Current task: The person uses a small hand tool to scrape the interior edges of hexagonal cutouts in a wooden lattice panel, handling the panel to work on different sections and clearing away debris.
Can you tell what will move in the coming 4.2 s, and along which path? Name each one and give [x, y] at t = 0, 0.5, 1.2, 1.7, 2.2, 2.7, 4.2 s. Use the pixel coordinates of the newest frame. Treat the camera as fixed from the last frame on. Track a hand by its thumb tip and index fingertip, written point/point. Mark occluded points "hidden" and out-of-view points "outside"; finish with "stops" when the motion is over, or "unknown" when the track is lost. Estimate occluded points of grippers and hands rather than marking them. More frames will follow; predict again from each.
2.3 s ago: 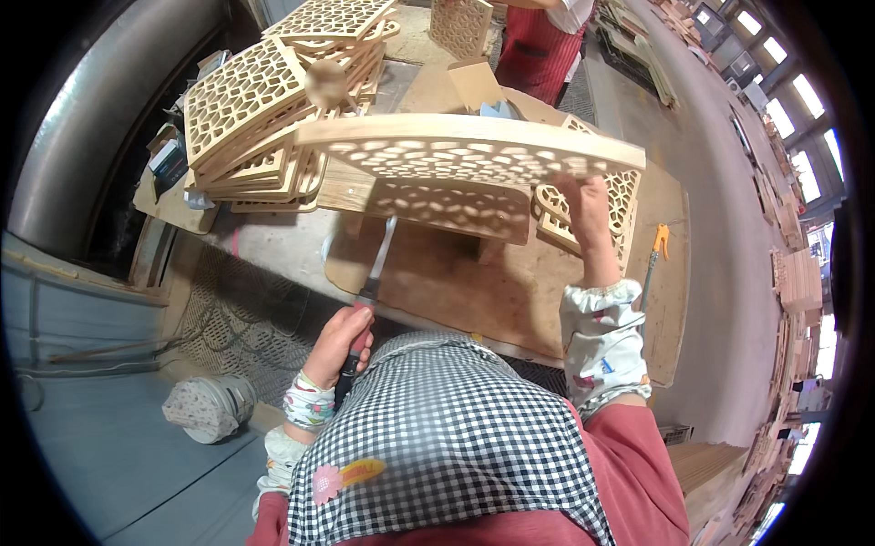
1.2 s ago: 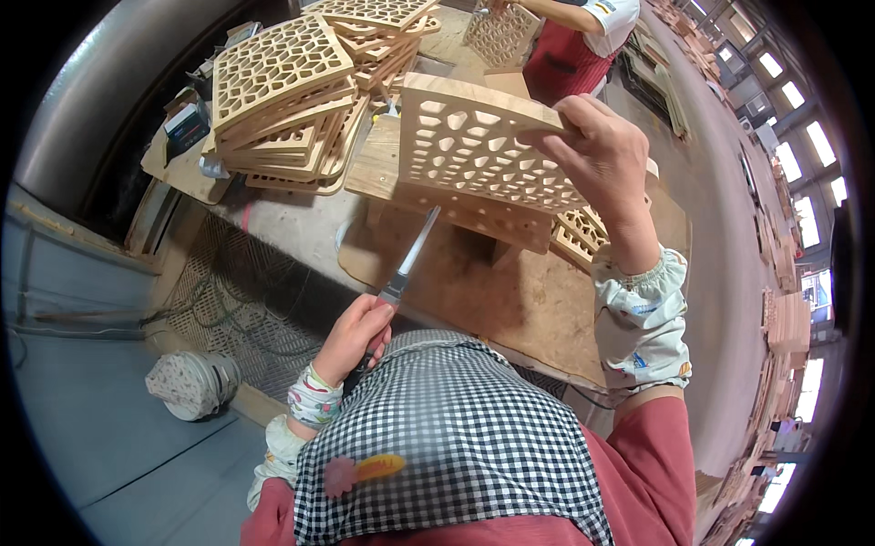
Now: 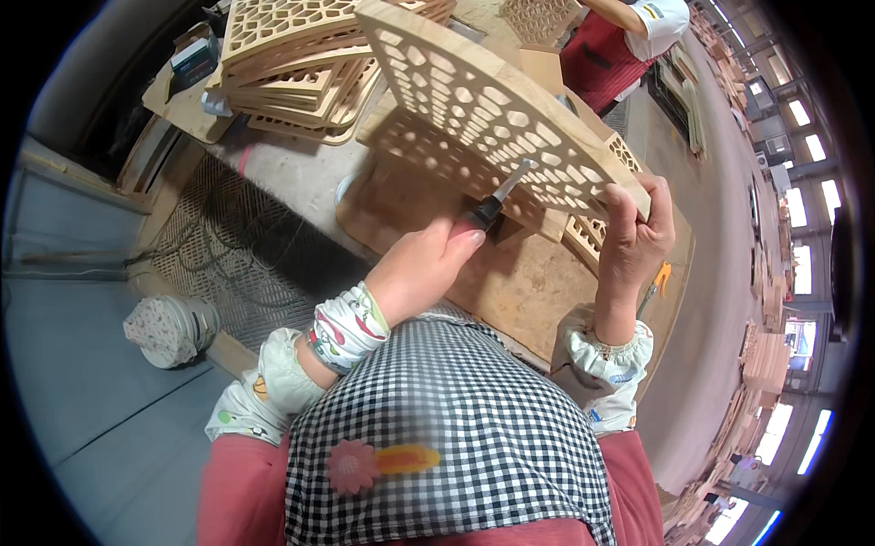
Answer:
wooden lattice panel: [485, 126] [492, 119] [496, 117] [503, 111] [495, 118] [500, 108] [507, 106]
red-handled scraping knife: [484, 214] [459, 230] [486, 202] [471, 248] [524, 226] [521, 210] [515, 234]
left hand: [472, 237]/[449, 250] [451, 254]/[424, 255] [481, 226]/[451, 229] [455, 272]/[437, 278] [514, 263]/[480, 250] [511, 246]/[476, 233] [493, 274]/[461, 258]
right hand: [603, 179]/[618, 188] [621, 172]/[626, 178] [624, 172]/[626, 181] [650, 176]/[639, 169] [636, 186]/[625, 184] [633, 177]/[623, 177] [655, 179]/[623, 153]

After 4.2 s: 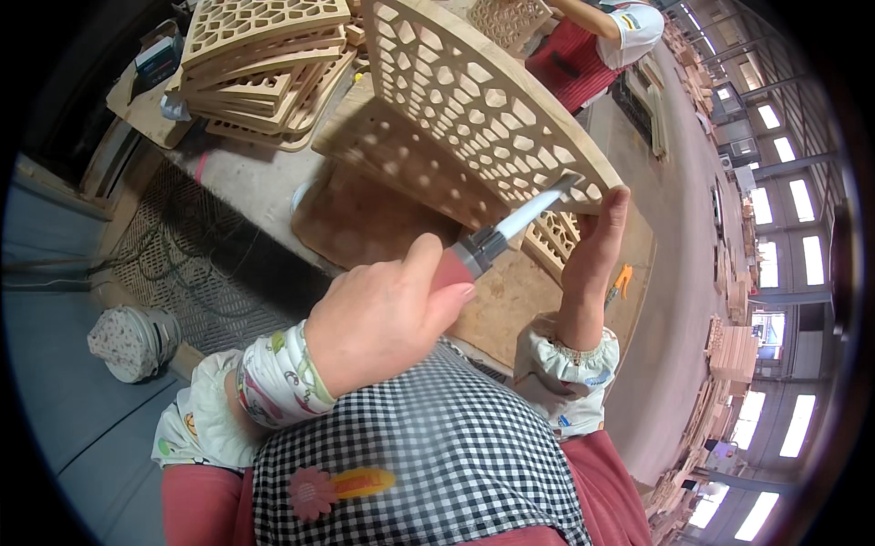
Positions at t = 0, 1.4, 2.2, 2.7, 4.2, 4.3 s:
red-handled scraping knife: [479, 251] [422, 249] [465, 206] [468, 251] [471, 233] [471, 236]
left hand: [456, 293]/[421, 277] [409, 275]/[396, 284] [461, 226]/[431, 238] [462, 277]/[431, 275] [471, 254]/[444, 267] [471, 254]/[445, 266]
right hand: [627, 190]/[592, 162] [619, 175]/[599, 154] [614, 189]/[595, 162] [614, 169]/[590, 154] [606, 161]/[583, 152] [606, 161]/[583, 152]

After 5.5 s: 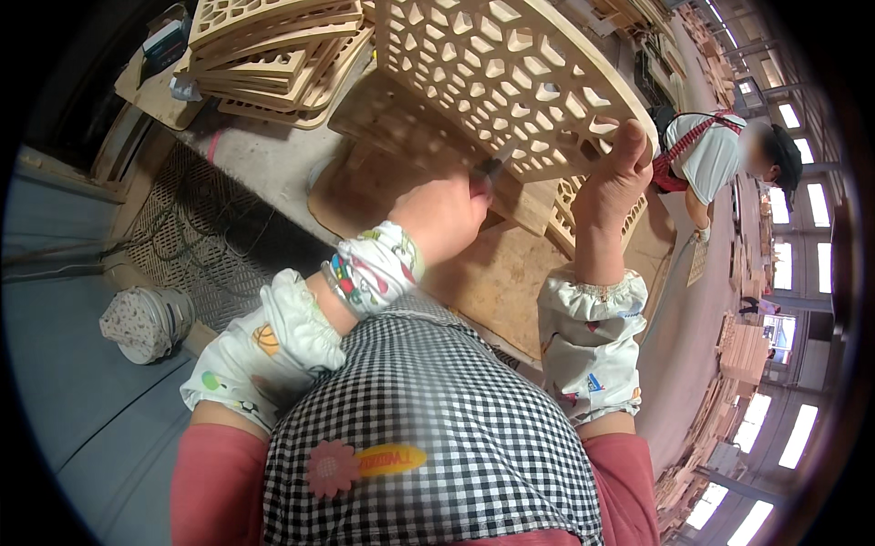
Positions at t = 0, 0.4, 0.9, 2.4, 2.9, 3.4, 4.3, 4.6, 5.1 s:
red-handled scraping knife: [483, 176] [483, 172] [463, 209] [459, 215] [458, 171] [452, 177] [459, 178] [435, 213] [480, 206]
left hand: [482, 198]/[452, 199] [479, 193]/[452, 203] [456, 228]/[433, 236] [451, 238]/[423, 227] [455, 198]/[433, 190] [451, 201]/[428, 197] [456, 192]/[445, 207] [430, 228]/[409, 236] [476, 220]/[455, 238]
right hand: [637, 120]/[603, 114] [639, 123]/[610, 110] [653, 132]/[630, 106] [661, 134]/[632, 116] [663, 140]/[641, 113] [662, 142]/[636, 116] [677, 152]/[656, 115] [672, 146]/[651, 113] [652, 144]/[634, 117]

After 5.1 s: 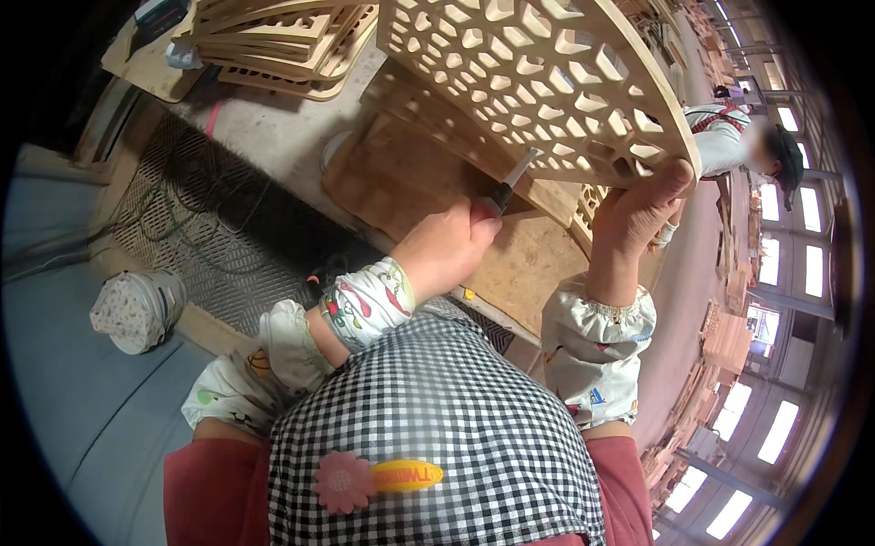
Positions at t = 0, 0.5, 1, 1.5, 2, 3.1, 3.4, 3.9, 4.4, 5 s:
wooden lattice panel: [530, 79] [531, 83] [526, 83] [527, 86] [528, 88] [504, 79] [506, 82] [508, 69] stops
red-handled scraping knife: [496, 199] [494, 214] [497, 209] [480, 219] [494, 209] [492, 210] [499, 222] [529, 199] [500, 219] [523, 236]
left hand: [493, 216]/[467, 229] [491, 234]/[470, 247] [492, 224]/[481, 246] [479, 229]/[463, 251] [495, 224]/[482, 246] [490, 232]/[479, 233] [490, 247]/[472, 262] [518, 228]/[492, 217] [485, 262]/[460, 256] [494, 271]/[482, 287]
right hand: [685, 169]/[664, 129] [685, 154]/[654, 122] [686, 142]/[643, 117] [689, 140]/[644, 114] [689, 141]/[648, 113] [688, 172]/[662, 115] [676, 182]/[656, 129] [675, 169]/[646, 124] [661, 175]/[640, 135] [655, 177]/[625, 159]

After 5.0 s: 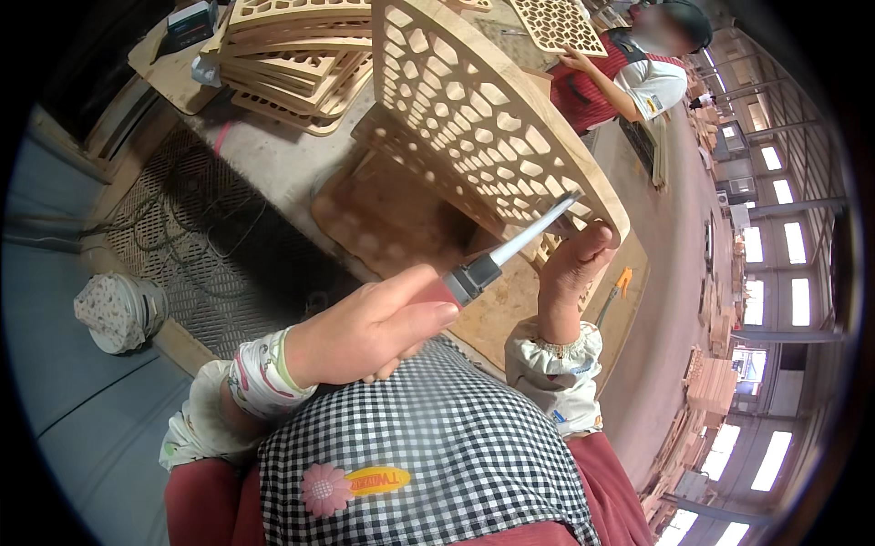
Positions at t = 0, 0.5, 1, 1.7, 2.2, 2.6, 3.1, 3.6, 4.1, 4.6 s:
wooden lattice panel: [476, 130] [474, 135] [520, 179] [519, 178] [517, 174] [519, 172] [516, 164] [519, 163] stops
red-handled scraping knife: [472, 278] [494, 259] [386, 281] [473, 230] [477, 237] [484, 222] [492, 242] [490, 235] [474, 246] [457, 245]
left hand: [444, 306]/[435, 320] [470, 287]/[457, 309] [376, 301]/[375, 309] [453, 249]/[444, 265] [462, 274]/[427, 255] [470, 258]/[436, 240] [472, 285]/[437, 262] [469, 275]/[436, 260] [452, 281]/[434, 280] [432, 289]/[408, 276]
right hand: [603, 227]/[580, 212] [596, 236]/[572, 207] [647, 275]/[628, 229] [642, 277]/[625, 231] [642, 284]/[614, 242] [638, 284]/[612, 246] [626, 284]/[603, 245] [621, 282]/[599, 244] [633, 276]/[606, 238] [632, 277]/[613, 234]

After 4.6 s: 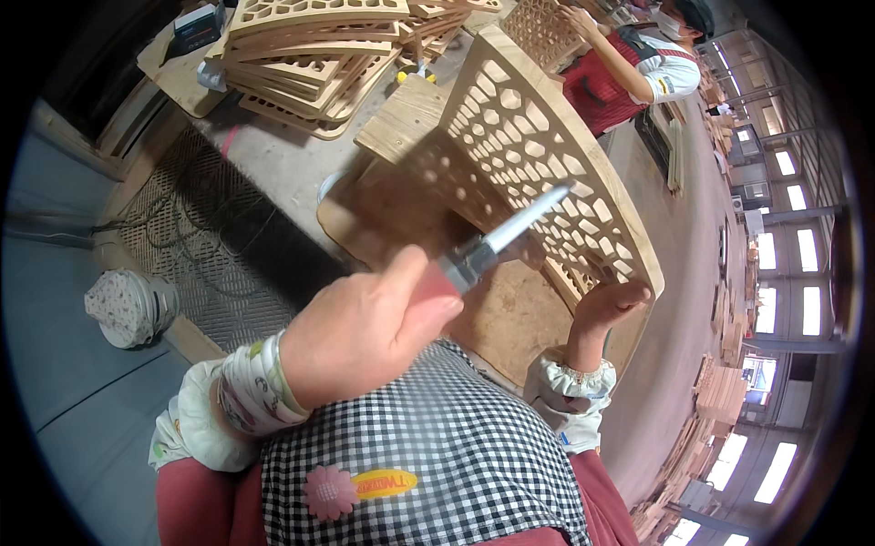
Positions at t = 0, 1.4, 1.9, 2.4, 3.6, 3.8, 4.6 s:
wooden lattice panel: [539, 172] [577, 171] [565, 143] [556, 145] [539, 148] [547, 145] [559, 142]
red-handled scraping knife: [465, 263] [371, 285] [367, 288] [430, 239] [453, 246] [453, 239] [484, 211]
left hand: [437, 309]/[412, 294] [359, 299]/[356, 306] [356, 303]/[357, 307] [407, 267]/[395, 256] [425, 284]/[398, 262] [426, 281]/[399, 255] [459, 255]/[434, 238]
right hand: [648, 294]/[629, 247] [683, 203]/[678, 196] [661, 149]/[667, 130] [659, 159]/[674, 136] [633, 162]/[655, 155] [637, 170]/[656, 162] [648, 165]/[656, 164]

